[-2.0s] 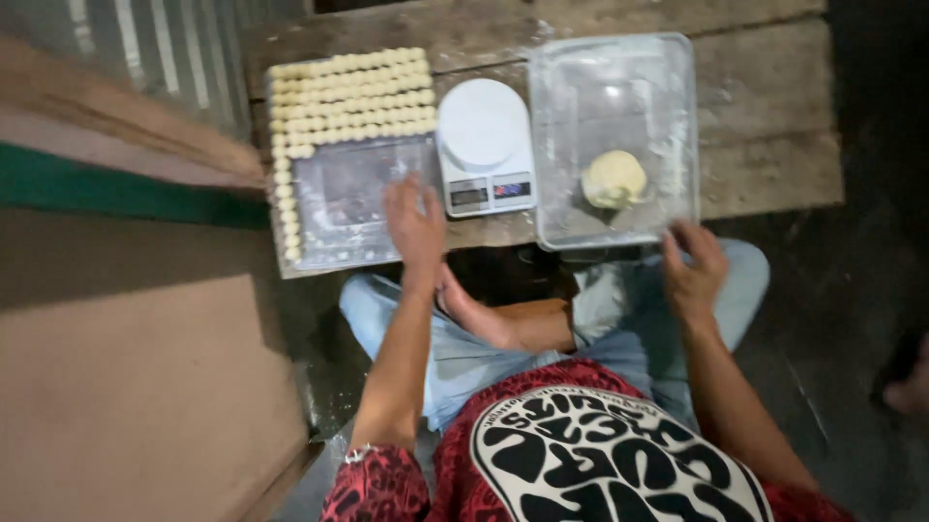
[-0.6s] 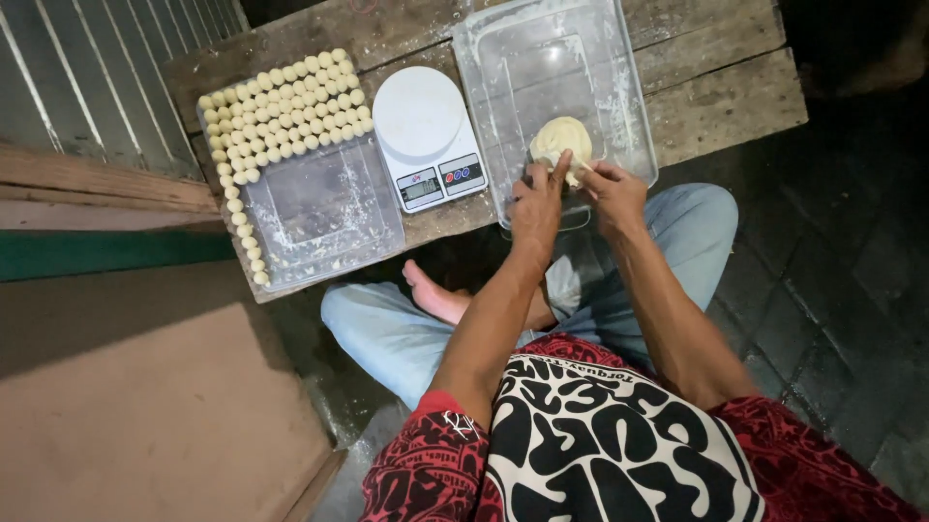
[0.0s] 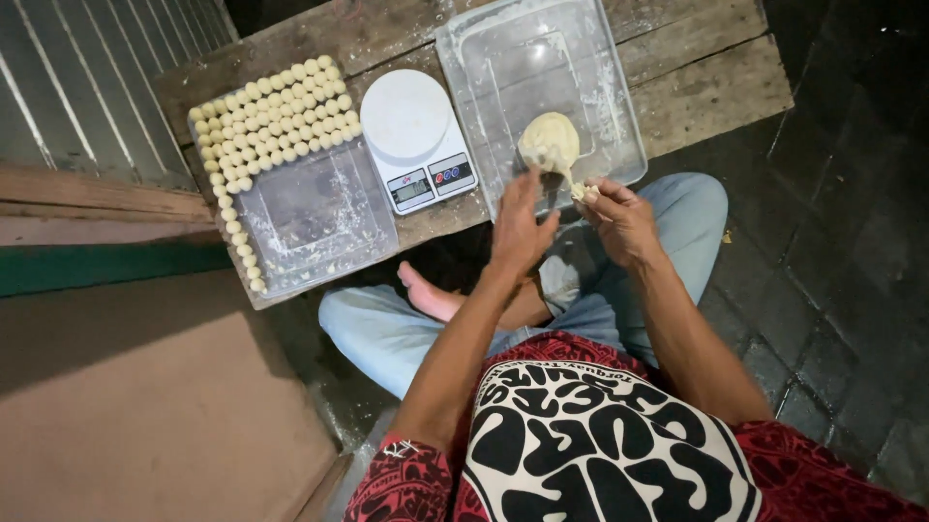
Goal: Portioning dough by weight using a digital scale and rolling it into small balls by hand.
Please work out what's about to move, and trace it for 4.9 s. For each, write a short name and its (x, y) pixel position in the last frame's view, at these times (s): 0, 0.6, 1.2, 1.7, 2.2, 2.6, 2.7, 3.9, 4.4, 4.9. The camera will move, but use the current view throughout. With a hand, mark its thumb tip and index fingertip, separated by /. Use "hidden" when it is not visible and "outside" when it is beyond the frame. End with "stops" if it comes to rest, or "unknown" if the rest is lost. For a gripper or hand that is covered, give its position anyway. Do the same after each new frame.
small dough ball: (585, 191) (553, 213) (518, 214) (408, 116) stops
left hand: (556, 212)/(533, 165) (554, 212)/(545, 208) (515, 213)/(509, 200) (407, 116)/(403, 108) (459, 228)/(464, 232) (506, 272)/(511, 264) (506, 273)/(510, 265) (535, 233)/(522, 221) (452, 183)/(450, 181) (406, 118)/(402, 115)
right hand: (581, 195)/(590, 183) (552, 219)/(560, 211) (548, 222)/(552, 209) (641, 193)/(643, 186) (619, 187)/(626, 181) (564, 178)/(579, 166) (563, 176)/(576, 167) (545, 224)/(530, 218) (562, 236)/(554, 232) (546, 232)/(542, 233)

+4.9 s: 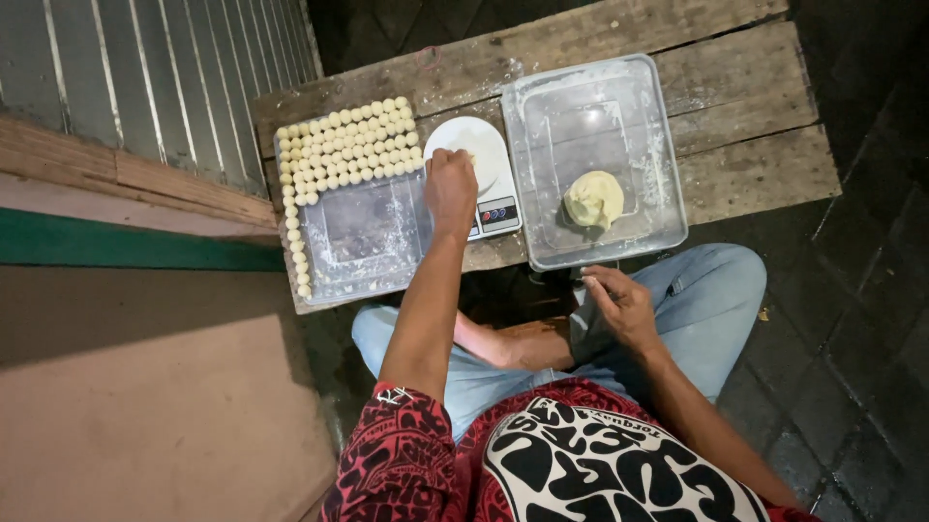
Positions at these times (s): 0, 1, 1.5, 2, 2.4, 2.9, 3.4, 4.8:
small dough ball: (467, 157) (560, 304) (568, 300) (558, 305) hidden hidden hidden (488, 288)
left hand: (468, 158)/(464, 155) (557, 302)/(557, 296) (560, 301)/(560, 296) (546, 299)/(550, 301) (534, 284)/(550, 271) (533, 272)/(556, 283) (583, 311)/(567, 281) (496, 279)/(495, 269)
right hand: (585, 279)/(581, 279) (558, 307)/(561, 290) (575, 300)/(578, 291) (565, 308)/(566, 289) (540, 311)/(541, 299) (519, 323)/(508, 270) (524, 312)/(509, 251) (565, 258)/(561, 229)

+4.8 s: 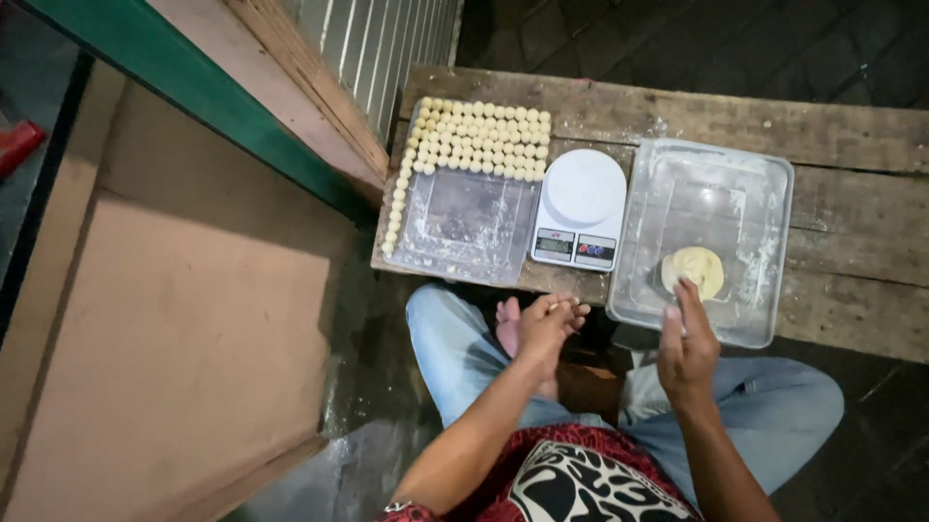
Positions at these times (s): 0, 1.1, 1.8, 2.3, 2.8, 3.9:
small dough ball: (556, 307) (532, 272) (423, 159) stops
left hand: (571, 302)/(572, 293) (549, 280)/(545, 278) (440, 168)/(434, 153) (476, 187)/(461, 170) (657, 325)/(659, 282) (652, 299)/(653, 281)
right hand: (666, 306)/(673, 278) (707, 308)/(736, 281) (742, 319)/(754, 304) (726, 308)/(742, 300) (691, 286)/(717, 268) (691, 298)/(700, 293)

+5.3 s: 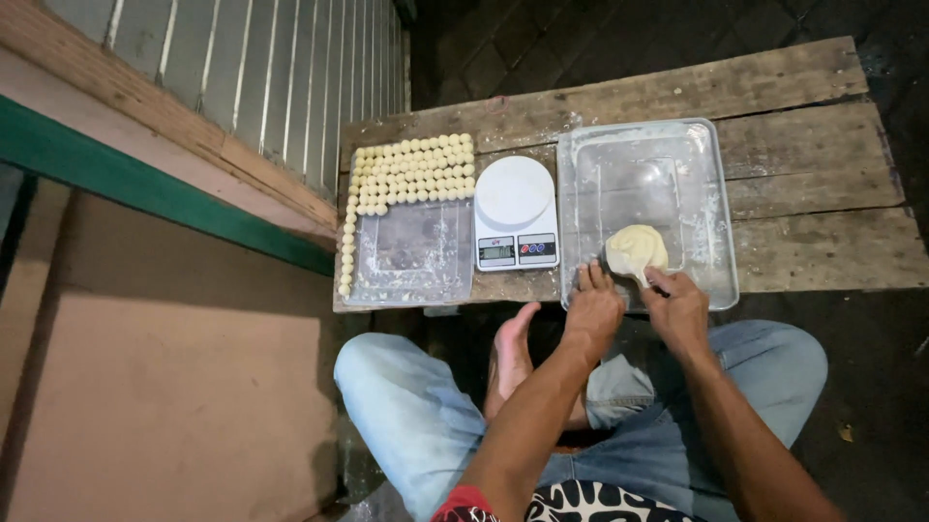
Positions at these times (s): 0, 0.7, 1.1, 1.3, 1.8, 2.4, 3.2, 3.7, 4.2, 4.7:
small dough ball: hidden (645, 303) (617, 301) (605, 308) (522, 233) (513, 194) stops
left hand: (612, 289)/(606, 272) (616, 295)/(605, 267) (618, 301)/(614, 289) (613, 309)/(607, 295) (531, 229)/(528, 236) (548, 241)/(543, 215) (625, 294)/(643, 255) (608, 275)/(609, 266) (523, 200)/(515, 187) (519, 201)/(512, 190)
right hand: (643, 285)/(652, 270) (637, 308)/(651, 290) (613, 313)/(624, 294) (604, 315)/(611, 306) (626, 300)/(628, 286) (638, 280)/(657, 269) (637, 296)/(645, 287) (652, 285)/(643, 265) (657, 283)/(643, 271) (647, 285)/(636, 274)

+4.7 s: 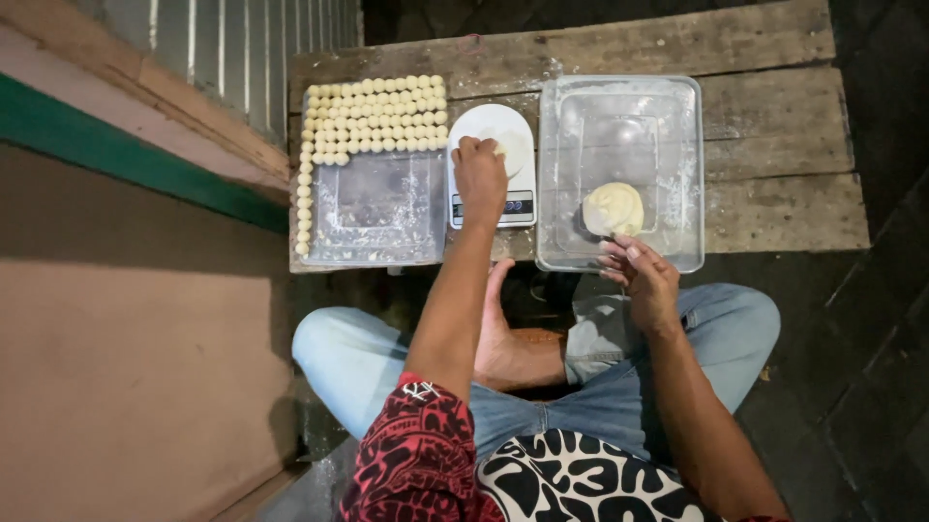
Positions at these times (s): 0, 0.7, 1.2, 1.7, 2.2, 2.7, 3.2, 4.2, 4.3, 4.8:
small dough ball: (495, 148) (561, 319) (542, 322) hidden hidden hidden hidden (319, 156) stops
left hand: (500, 157)/(493, 145) (557, 320)/(556, 302) (539, 308)/(544, 314) (517, 285)/(535, 272) (537, 320)/(544, 301) (495, 279)/(534, 256) (521, 291)/(534, 293) (355, 165)/(343, 152) (354, 165)/(336, 152) (397, 184)/(381, 171)
right hand: (633, 249)/(620, 238) (573, 321)/(576, 312) (547, 325)/(554, 311) (521, 325)/(517, 310) (516, 287)/(526, 235) (494, 344)/(501, 284) (521, 274)/(533, 217) (679, 301)/(679, 285) (680, 299)/(680, 283) (674, 289)/(678, 276)

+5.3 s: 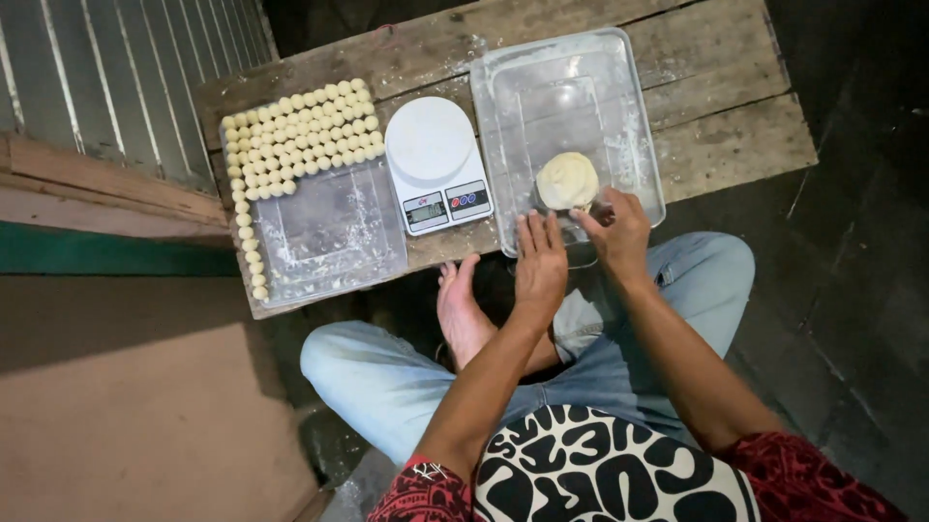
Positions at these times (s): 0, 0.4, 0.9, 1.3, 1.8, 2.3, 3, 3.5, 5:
small piece of dough: hidden hidden (593, 207) (594, 212) (570, 218) (527, 225) (434, 163) (427, 161) (404, 155)
left hand: (559, 247)/(550, 214) (558, 231)/(577, 196) (557, 229)/(578, 193) (559, 230)/(574, 191) (572, 237)/(548, 204) (538, 230)/(536, 225) (441, 154)/(433, 148) (432, 157)/(418, 150) (482, 302)/(481, 290)
right hand: (571, 212)/(601, 192) (578, 201)/(592, 197) (588, 206)/(596, 194) (588, 213)/(600, 200) (575, 219)/(582, 209) (568, 228)/(565, 226) (567, 224)/(567, 218) stops

